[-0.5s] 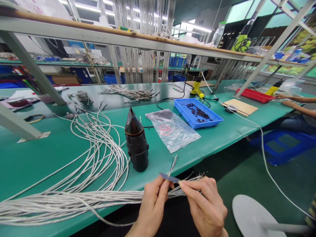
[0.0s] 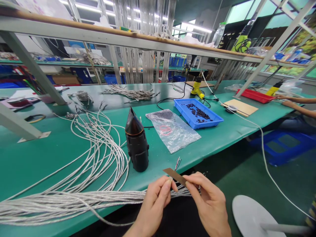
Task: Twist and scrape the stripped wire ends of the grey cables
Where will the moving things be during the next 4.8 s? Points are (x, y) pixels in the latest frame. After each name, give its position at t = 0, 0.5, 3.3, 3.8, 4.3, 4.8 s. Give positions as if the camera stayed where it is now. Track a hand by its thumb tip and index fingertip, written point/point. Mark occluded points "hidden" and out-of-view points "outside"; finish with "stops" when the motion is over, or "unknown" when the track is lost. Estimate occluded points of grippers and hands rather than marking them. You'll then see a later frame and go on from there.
small steel ruler: (175, 176) (176, 176) (165, 157) stops
grey braided cable: (171, 180) (172, 180) hidden (182, 181) (184, 174) (190, 181)
black heat-shrink sleeve: hidden hidden hidden (191, 170) (201, 176) (196, 178)
right hand: (187, 183)/(183, 181) (187, 183)/(182, 180) (180, 135)/(179, 134) (193, 169)/(194, 167) (204, 177)/(207, 178) (200, 178)/(204, 180)

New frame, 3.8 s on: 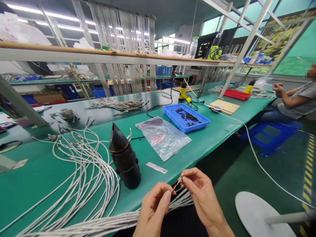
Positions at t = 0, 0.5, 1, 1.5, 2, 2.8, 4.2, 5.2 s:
grey braided cable: (172, 192) (173, 185) (180, 192) (176, 191) (176, 191) (176, 194) (174, 193) (171, 201)
black heat-shrink sleeve: (181, 179) (189, 184) (185, 187) (184, 186) (182, 187) (180, 190) (180, 189) (176, 196)
left hand: (171, 189)/(175, 196) (175, 187)/(182, 184) (184, 197)/(184, 193) (175, 191)/(178, 199) (177, 193)/(178, 200) (177, 194)/(179, 204) (168, 200)/(174, 208) (168, 201)/(160, 222)
right hand: (182, 177)/(184, 175) (192, 185)/(195, 186) (189, 187)/(193, 188) (186, 186)/(188, 186) (183, 187)/(186, 187) (182, 188)/(184, 188) (185, 184)/(186, 171) (175, 191)/(173, 194)

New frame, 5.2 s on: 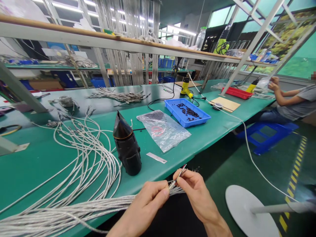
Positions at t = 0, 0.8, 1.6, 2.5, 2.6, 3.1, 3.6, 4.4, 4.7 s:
grey braided cable: (172, 186) (172, 184) (170, 185) (116, 184) (104, 164) (102, 115) (106, 117) (109, 116) (109, 116)
black heat-shrink sleeve: (177, 182) (176, 179) (174, 182) (126, 177) (115, 159) (110, 113) (113, 115) (116, 116) (116, 114)
left hand: (168, 186)/(160, 203) (169, 187)/(169, 202) (169, 185)/(165, 203) (110, 189)/(111, 206) (94, 164)/(101, 185) (99, 111)/(94, 130) (104, 116)/(98, 128) stops
right hand: (176, 177)/(173, 180) (174, 176)/(172, 177) (174, 179)/(171, 179) (140, 177)/(125, 177) (130, 155)/(121, 157) (121, 109)/(122, 114) (124, 112)/(124, 115) (126, 112)/(128, 116) (126, 112)/(129, 116)

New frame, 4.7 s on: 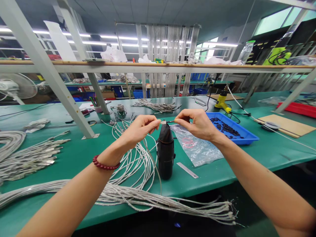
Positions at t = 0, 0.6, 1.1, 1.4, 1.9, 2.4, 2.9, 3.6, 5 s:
grey braided cable: (163, 122) (163, 124) (162, 124) (163, 124) (163, 124) (162, 123) (163, 124) (162, 123) (116, 145)
left hand: (163, 121)/(156, 131) (161, 124)/(160, 132) (162, 125)/(157, 129) (162, 125)/(158, 130) (161, 122)/(155, 134) (161, 121)/(151, 133) (162, 122)/(155, 133) (162, 124)/(159, 129) (113, 144)/(116, 154)

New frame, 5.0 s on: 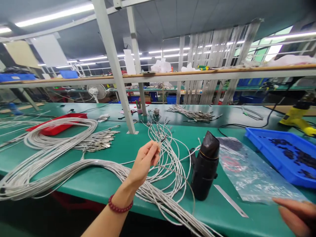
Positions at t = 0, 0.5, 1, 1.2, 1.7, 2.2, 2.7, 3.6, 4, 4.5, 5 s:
grey braided cable: (160, 145) (229, 176) (220, 139) (217, 134) (213, 135) (214, 136) (213, 135) (211, 135) stops
black heat-shrink sleeve: hidden (243, 180) (229, 139) (226, 135) (220, 136) (220, 136) (220, 134) (218, 135) stops
left hand: (159, 144)/(159, 154) (222, 172)/(214, 184) (220, 138)/(210, 150) (217, 133)/(203, 144) (217, 134)/(199, 141) (217, 135)/(201, 142) (216, 137)/(203, 143) (211, 133)/(199, 144) (210, 135)/(202, 141) (210, 132)/(199, 145) (209, 134)/(206, 143)

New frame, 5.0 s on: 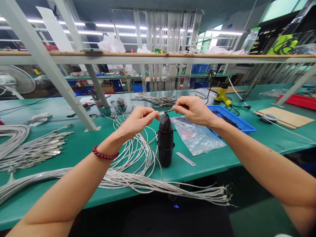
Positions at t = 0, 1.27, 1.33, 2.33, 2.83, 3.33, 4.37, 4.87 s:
grey braided cable: (161, 113) (132, 163) hidden hidden hidden hidden hidden hidden
grey braided cable: hidden hidden hidden (204, 184) (249, 175) (207, 174) (211, 185) (206, 182)
left hand: (160, 113)/(160, 122) (134, 163)/(134, 163) (147, 174)/(148, 174) (188, 182)/(186, 186) (200, 199)/(204, 182) (211, 172)/(210, 183) (214, 188)/(212, 193) (212, 181)/(208, 183)

